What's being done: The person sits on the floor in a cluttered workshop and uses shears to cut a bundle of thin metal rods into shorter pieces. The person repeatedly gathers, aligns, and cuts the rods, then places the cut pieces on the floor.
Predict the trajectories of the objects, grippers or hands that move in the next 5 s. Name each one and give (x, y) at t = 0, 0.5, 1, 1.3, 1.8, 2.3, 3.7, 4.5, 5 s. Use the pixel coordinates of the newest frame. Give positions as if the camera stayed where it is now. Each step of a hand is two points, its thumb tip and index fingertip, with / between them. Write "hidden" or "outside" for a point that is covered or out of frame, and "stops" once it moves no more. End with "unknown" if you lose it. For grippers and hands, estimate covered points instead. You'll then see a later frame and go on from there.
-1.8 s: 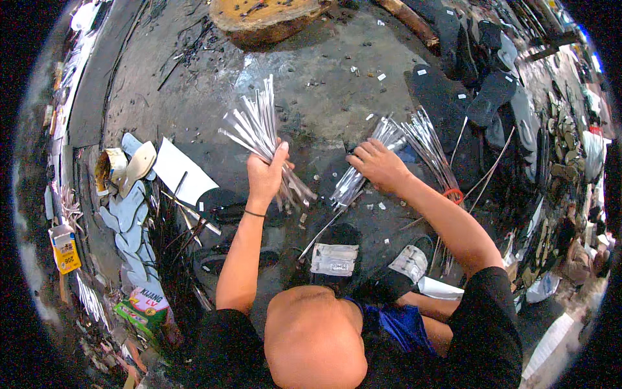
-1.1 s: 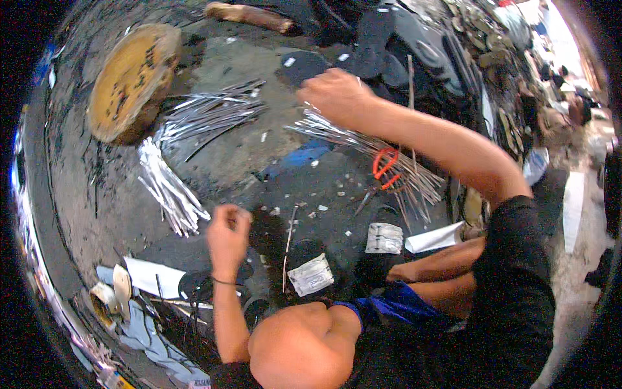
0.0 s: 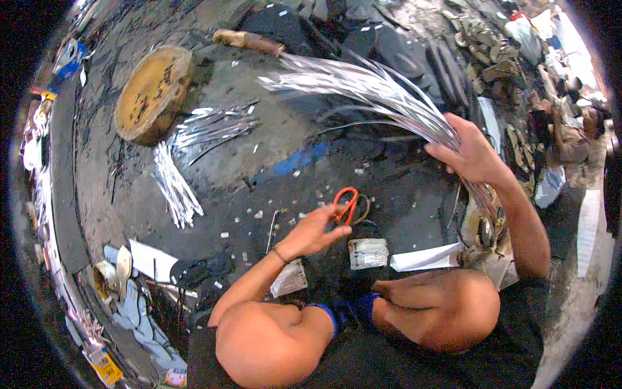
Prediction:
bundle of long silver strips: (394, 105) (248, 197) (242, 198) (237, 199) (257, 202) (246, 201) (249, 193) (241, 188) (251, 188)
orange-handled shears: (346, 211) (326, 211) stops
left hand: (346, 229)/(342, 205) (264, 197)/(265, 194) (257, 201)/(261, 206) (242, 199)/(261, 194) (262, 208)/(265, 200) (269, 210)/(266, 204) (269, 207)/(280, 209) (263, 198)/(273, 195) (265, 205)/(275, 208)
right hand: (429, 153)/(434, 139) (275, 211)/(279, 211) (278, 193)/(285, 196) (359, 77)/(345, 81) (278, 205)/(283, 206) (278, 186)/(287, 188) (381, 15)/(369, 31) outside outside

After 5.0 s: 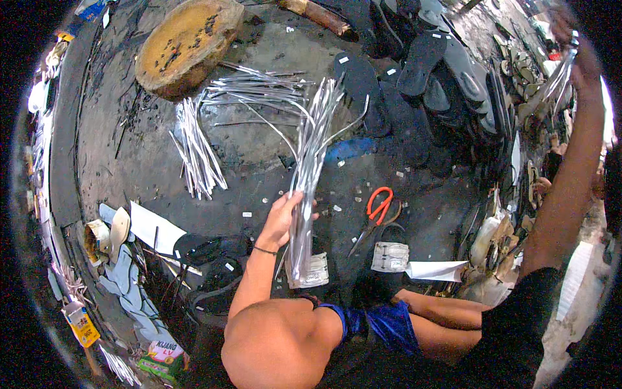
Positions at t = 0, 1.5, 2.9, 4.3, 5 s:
bundle of long silver strips: (307, 175) (315, 180) (291, 183) (298, 178) (314, 177)
left hand: (300, 189)/(308, 194) (323, 203)/(324, 198) (297, 194)/(296, 204) (318, 204)/(315, 203) (331, 202)/(329, 201)
right hand: (542, 14)/(533, 13) (333, 203)/(332, 208) (521, 129)/(504, 117) (357, 185)/(361, 189) (333, 169)/(335, 175)

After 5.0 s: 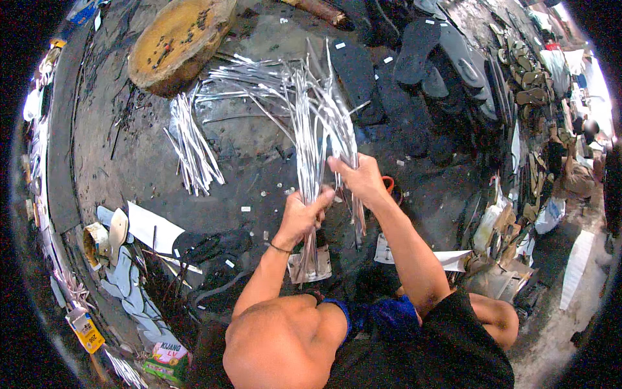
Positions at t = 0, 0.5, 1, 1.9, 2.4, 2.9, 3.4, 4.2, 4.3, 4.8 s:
bundle of long silver strips: (313, 167) (318, 165) (323, 156) (294, 169) (280, 164) (309, 156) (436, 130) (448, 86) (399, 106) (325, 145)
left hand: (332, 192)/(329, 192) (327, 177)/(330, 179) (328, 171)/(331, 172) (306, 173)/(309, 172) (285, 172)/(294, 178) (316, 184)/(316, 177) (279, 175)/(283, 171) (282, 176)/(285, 170) (299, 177)/(299, 169) (296, 170)/(299, 176)
right hand: (333, 159)/(335, 165) (333, 164)/(336, 168) (339, 154)/(340, 158) (470, 99)/(465, 93) (510, 107)/(493, 105) (321, 198)/(322, 195) (468, 118)/(455, 126) (446, 102)/(433, 99) (382, 143)/(380, 146) (341, 161)/(338, 170)

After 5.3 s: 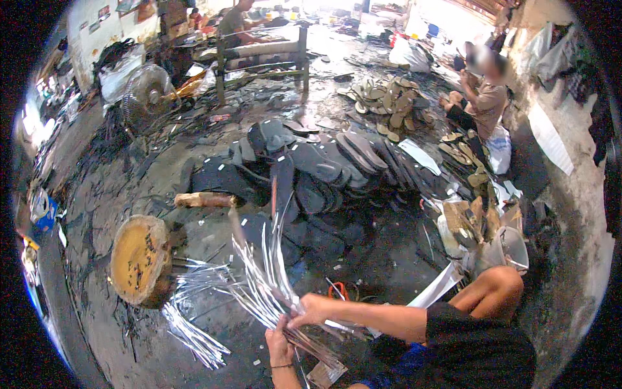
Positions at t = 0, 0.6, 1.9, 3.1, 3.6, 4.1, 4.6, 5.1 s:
bundle of long silver strips: (275, 301) (283, 285) (291, 245) (363, 214) (296, 291) (294, 286) (292, 284) (313, 254)
left hand: (282, 318)/(282, 318) (273, 320)/(279, 323) (243, 330)/(251, 334) (265, 328)/(271, 324) (278, 314)/(278, 313) (294, 314)/(294, 315) (298, 316)/(298, 317) (281, 318)/(280, 316)
right hand: (292, 319)/(299, 314) (296, 322)/(301, 314) (297, 268)/(302, 272) (345, 226)/(339, 226) (299, 313)/(301, 311) (302, 313)/(303, 308) (304, 320)/(302, 312) (306, 294)/(307, 285)

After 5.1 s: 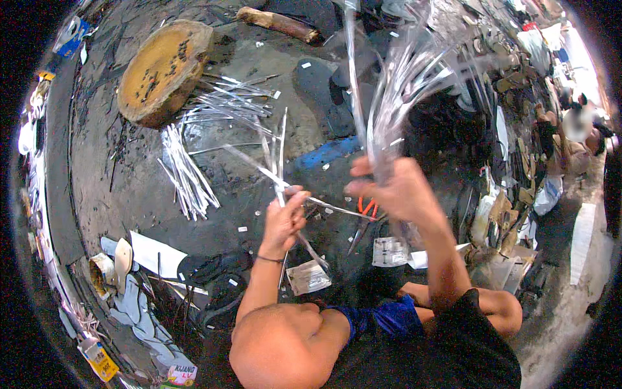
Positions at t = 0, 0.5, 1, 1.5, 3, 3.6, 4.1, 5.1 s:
bundle of long silver strips: (387, 141) (329, 170) (329, 180) (352, 164) (308, 1) outside (293, 38) (289, 116)
left hand: (302, 192)/(300, 188) (309, 189)/(312, 181) (293, 193)/(307, 186) (299, 179)/(256, 143) (358, 10)/outside outside (325, 60)/(315, 61) (299, 111)/(305, 116)
right hand: (358, 184)/(362, 173) (319, 217)/(323, 210) (328, 219)/(329, 215) (369, 203)/(374, 186) (281, 81)/(290, 30) (283, 104)/(288, 95) (288, 97)/(293, 100) (435, 3)/(443, 14)

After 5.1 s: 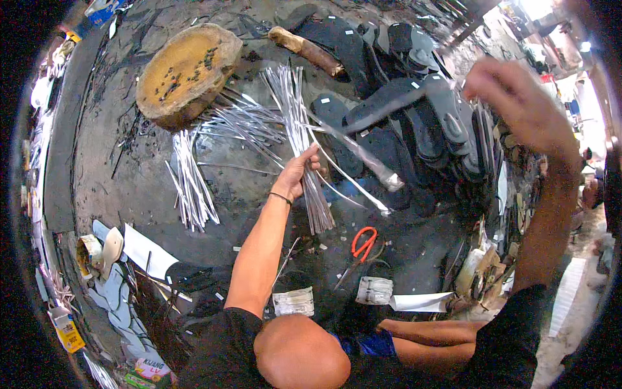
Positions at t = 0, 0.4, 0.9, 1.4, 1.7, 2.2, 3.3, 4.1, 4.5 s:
bundle of long silver strips: (301, 146) (300, 146) (297, 147) (303, 150) (314, 154) (340, 61) (313, 111) (262, 62) (319, 37)
left hand: (312, 143)/(317, 149) (316, 150)/(318, 152) (312, 151)/(311, 157) (314, 143)/(320, 152) (333, 147)/(336, 155) outside (334, 129)/(331, 137) (318, 130)/(312, 131) (323, 102)/(309, 106)
right hand: (468, 74)/(471, 83) (534, 21)/(528, 8) (354, 180)/(361, 176) (419, 138)/(408, 136) (328, 194)/(335, 184) (319, 125)/(326, 104) (314, 185)/(322, 175) (301, 133)/(291, 127) (284, 126)/(280, 124)

